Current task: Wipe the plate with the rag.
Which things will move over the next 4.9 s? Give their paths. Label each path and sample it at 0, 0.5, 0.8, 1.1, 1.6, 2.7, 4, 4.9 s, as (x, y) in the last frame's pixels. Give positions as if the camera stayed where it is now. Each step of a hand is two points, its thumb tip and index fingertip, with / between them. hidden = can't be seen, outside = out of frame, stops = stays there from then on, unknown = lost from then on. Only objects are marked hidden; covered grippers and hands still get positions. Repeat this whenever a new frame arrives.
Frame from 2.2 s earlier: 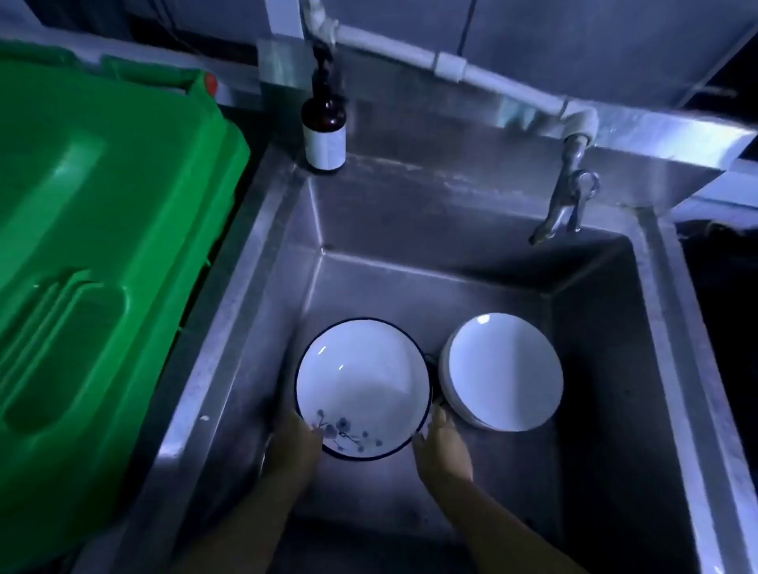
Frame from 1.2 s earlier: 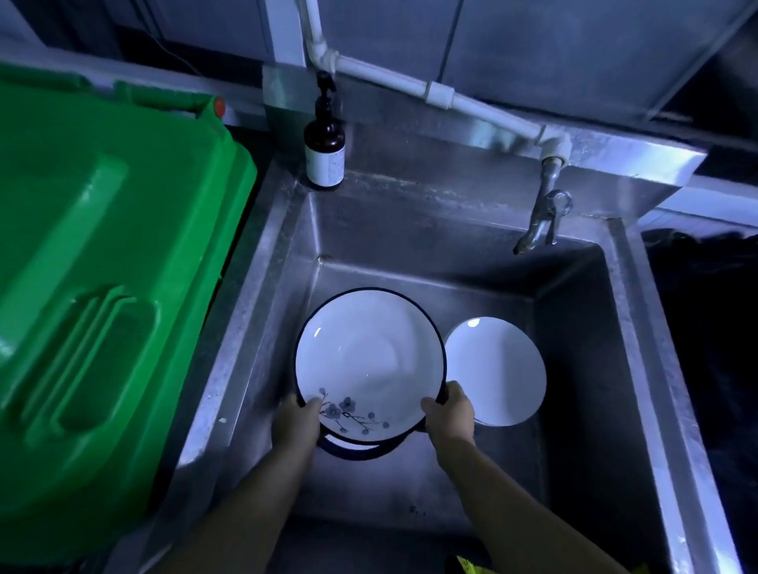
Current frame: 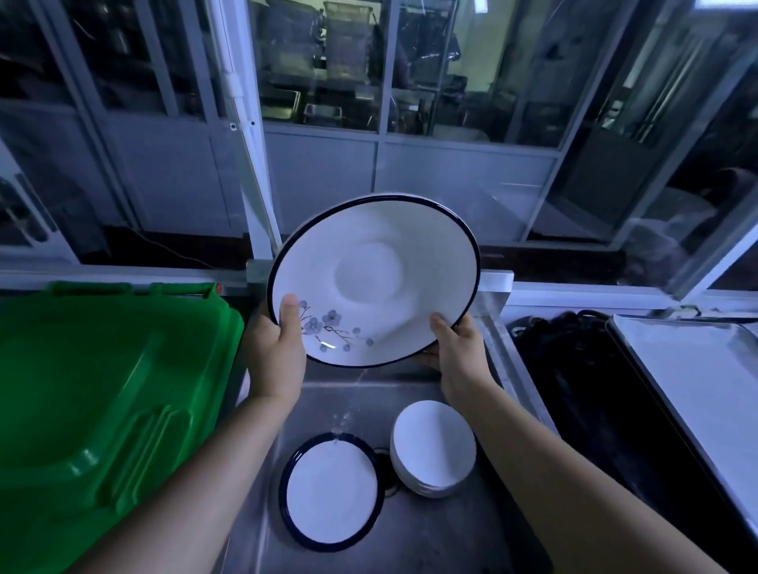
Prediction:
white plate with flower pattern: (374, 279) (412, 340) (431, 427) (444, 460) (475, 440) (438, 318) (403, 276) (496, 233)
yellow-green rag with black trim: outside outside outside outside (502, 437) (439, 295) (385, 345) (496, 273)
left hand: (284, 294)/(294, 309) (340, 346)/(355, 357) (366, 429)/(379, 462) (375, 468)/(396, 499) (398, 451)/(418, 484) (349, 293)/(346, 337) (290, 256)/(305, 303) (440, 130)/(391, 194)
right hand: (429, 316)/(429, 301) (467, 379)/(462, 373) (527, 560)/(528, 555) outside (606, 443)/(609, 435) (432, 334)/(417, 272) (359, 429)/(330, 352) (522, 311)/(513, 311)

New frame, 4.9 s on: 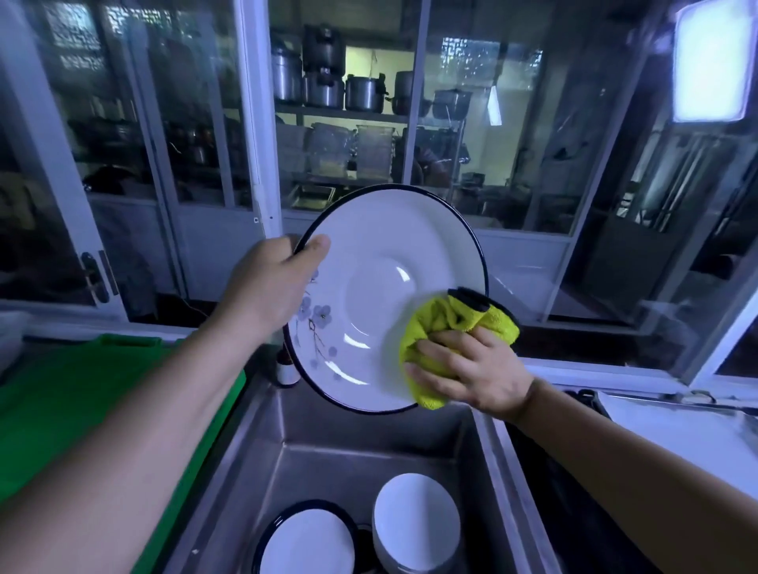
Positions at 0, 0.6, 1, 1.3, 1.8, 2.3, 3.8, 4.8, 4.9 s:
white plate with flower pattern: (386, 298) (367, 274) (375, 277) (388, 270) (395, 280) (406, 269) (431, 384) (423, 386) (412, 383)
yellow-green rag with black trim: (456, 341) (415, 344) (424, 344) (455, 328) (448, 345) (461, 338) (411, 268) (438, 300) (454, 308)
left hand: (325, 234)/(314, 270) (318, 300)/(297, 271) (310, 313)/(313, 283) (320, 263)/(327, 242) (333, 322)/(339, 291) (362, 323)/(359, 294) (349, 355)/(349, 358) (341, 355)/(339, 364) (331, 355)/(331, 360)
right hand: (424, 361)/(406, 358) (375, 351)/(358, 341) (385, 356)/(371, 349) (412, 342)/(401, 338) (407, 357)/(396, 350) (423, 346)/(406, 338) (372, 304)/(355, 252) (395, 304)/(391, 273) (414, 302)/(414, 272)

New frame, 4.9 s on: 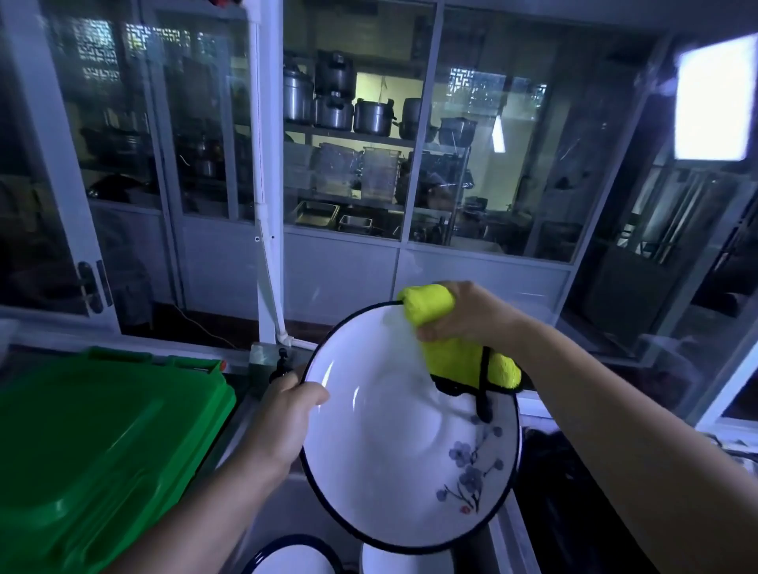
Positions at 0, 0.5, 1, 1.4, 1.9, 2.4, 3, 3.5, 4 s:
white plate with flower pattern: (410, 426) (399, 403) (409, 433) (400, 378) (405, 381) (410, 372) (412, 376) (407, 393) (415, 374)
yellow-green rag with black trim: (457, 346) (485, 396) (473, 373) (487, 372) (488, 357) (497, 349) (499, 366) (488, 382) (418, 386)
left hand: (326, 393)/(325, 396) (336, 421)/(348, 399) (390, 332)/(357, 349) (341, 315)/(324, 345) (373, 314)/(363, 318) (351, 300)/(352, 328) (358, 307)/(338, 329) (347, 325)/(342, 353) (341, 331)/(352, 352)
right hand: (415, 337)/(416, 305) (462, 373)/(471, 353) (437, 359)/(437, 327) (466, 349)/(481, 331) (460, 334)/(478, 314) (468, 328)/(485, 303) (475, 338)/(493, 319) (467, 356)/(486, 339) (375, 404)/(398, 341)

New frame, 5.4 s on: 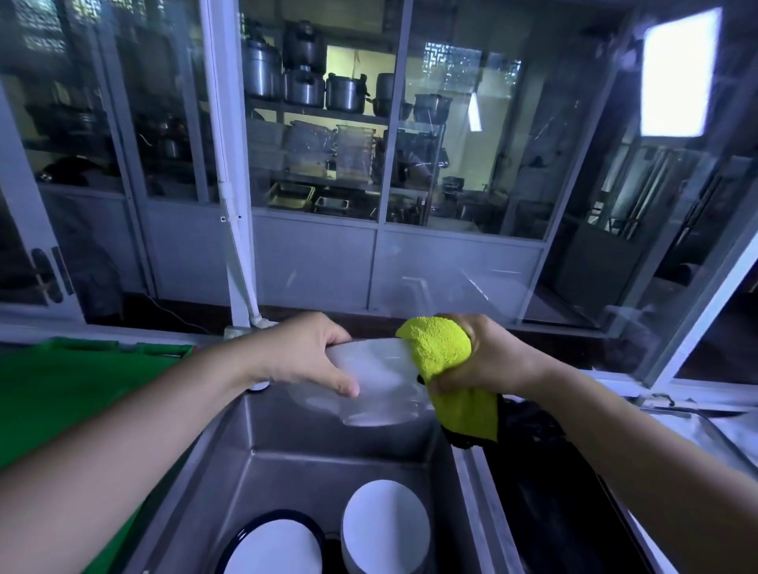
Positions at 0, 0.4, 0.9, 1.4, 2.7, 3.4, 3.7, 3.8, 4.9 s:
white plate with flower pattern: (367, 381) (362, 385) (371, 357) (369, 347) (369, 315) (367, 302) (365, 287) (375, 289) (331, 356)
yellow-green rag with black trim: (452, 379) (459, 348) (425, 338) (444, 334) (436, 358) (389, 353) (419, 350) (410, 342) (389, 312)
left hand: (360, 394)/(356, 376) (369, 375)/(364, 364) (353, 327)/(357, 319) (354, 331)/(359, 311) (329, 290)/(334, 282) (340, 263)/(338, 265) (322, 246)/(326, 255) (330, 246)/(340, 259) (317, 345)/(330, 322)
right hand: (433, 387)/(418, 346) (443, 356)/(441, 306) (391, 347)/(399, 296) (431, 293)/(429, 254) (438, 335)/(425, 317) (359, 362)/(358, 301) (383, 360)/(395, 308) (358, 362)/(365, 305) (348, 304)/(332, 247)

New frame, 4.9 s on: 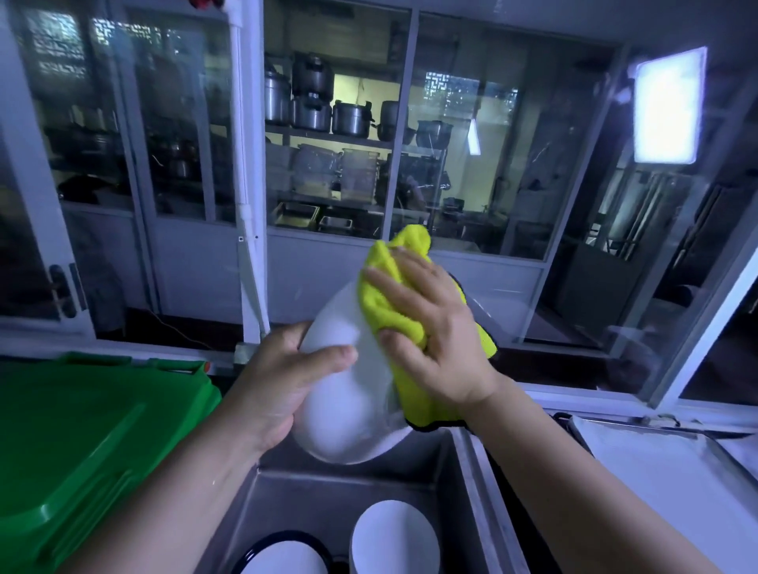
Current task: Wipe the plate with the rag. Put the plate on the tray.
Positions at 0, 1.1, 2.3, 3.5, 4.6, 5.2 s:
white plate with flower pattern: (367, 369) (306, 363) (616, 432) (690, 479) (695, 480) (659, 473)
yellow-green rag with black trim: (419, 329) (374, 417) (647, 534) outside (722, 540) (662, 480)
left hand: (356, 359)/(363, 338) (256, 348)/(270, 331) (644, 438)/(627, 410) (680, 539)/(705, 535) (656, 524)/(659, 510) (584, 507)/(580, 481)
right hand: (382, 322)/(366, 269) (360, 389)/(366, 362) (669, 480)/(649, 478) outside (705, 545)/(678, 500) (688, 507)/(649, 463)

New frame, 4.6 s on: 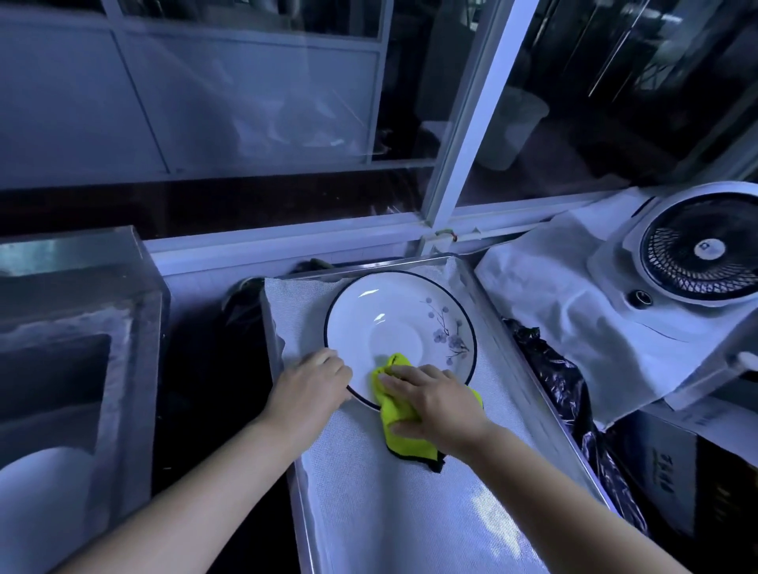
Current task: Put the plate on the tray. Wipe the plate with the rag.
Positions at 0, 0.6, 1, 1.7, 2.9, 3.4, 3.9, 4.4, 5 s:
white plate with flower pattern: (400, 340) (351, 347) stops
yellow-green rag with black trim: (412, 412) (284, 399) outside outside outside hidden hidden hidden hidden
left hand: (334, 417)/(332, 404) (145, 483)/(151, 435) outside outside unknown
right hand: (390, 425)/(377, 371) (312, 435)/(270, 372) outside outside outside unknown

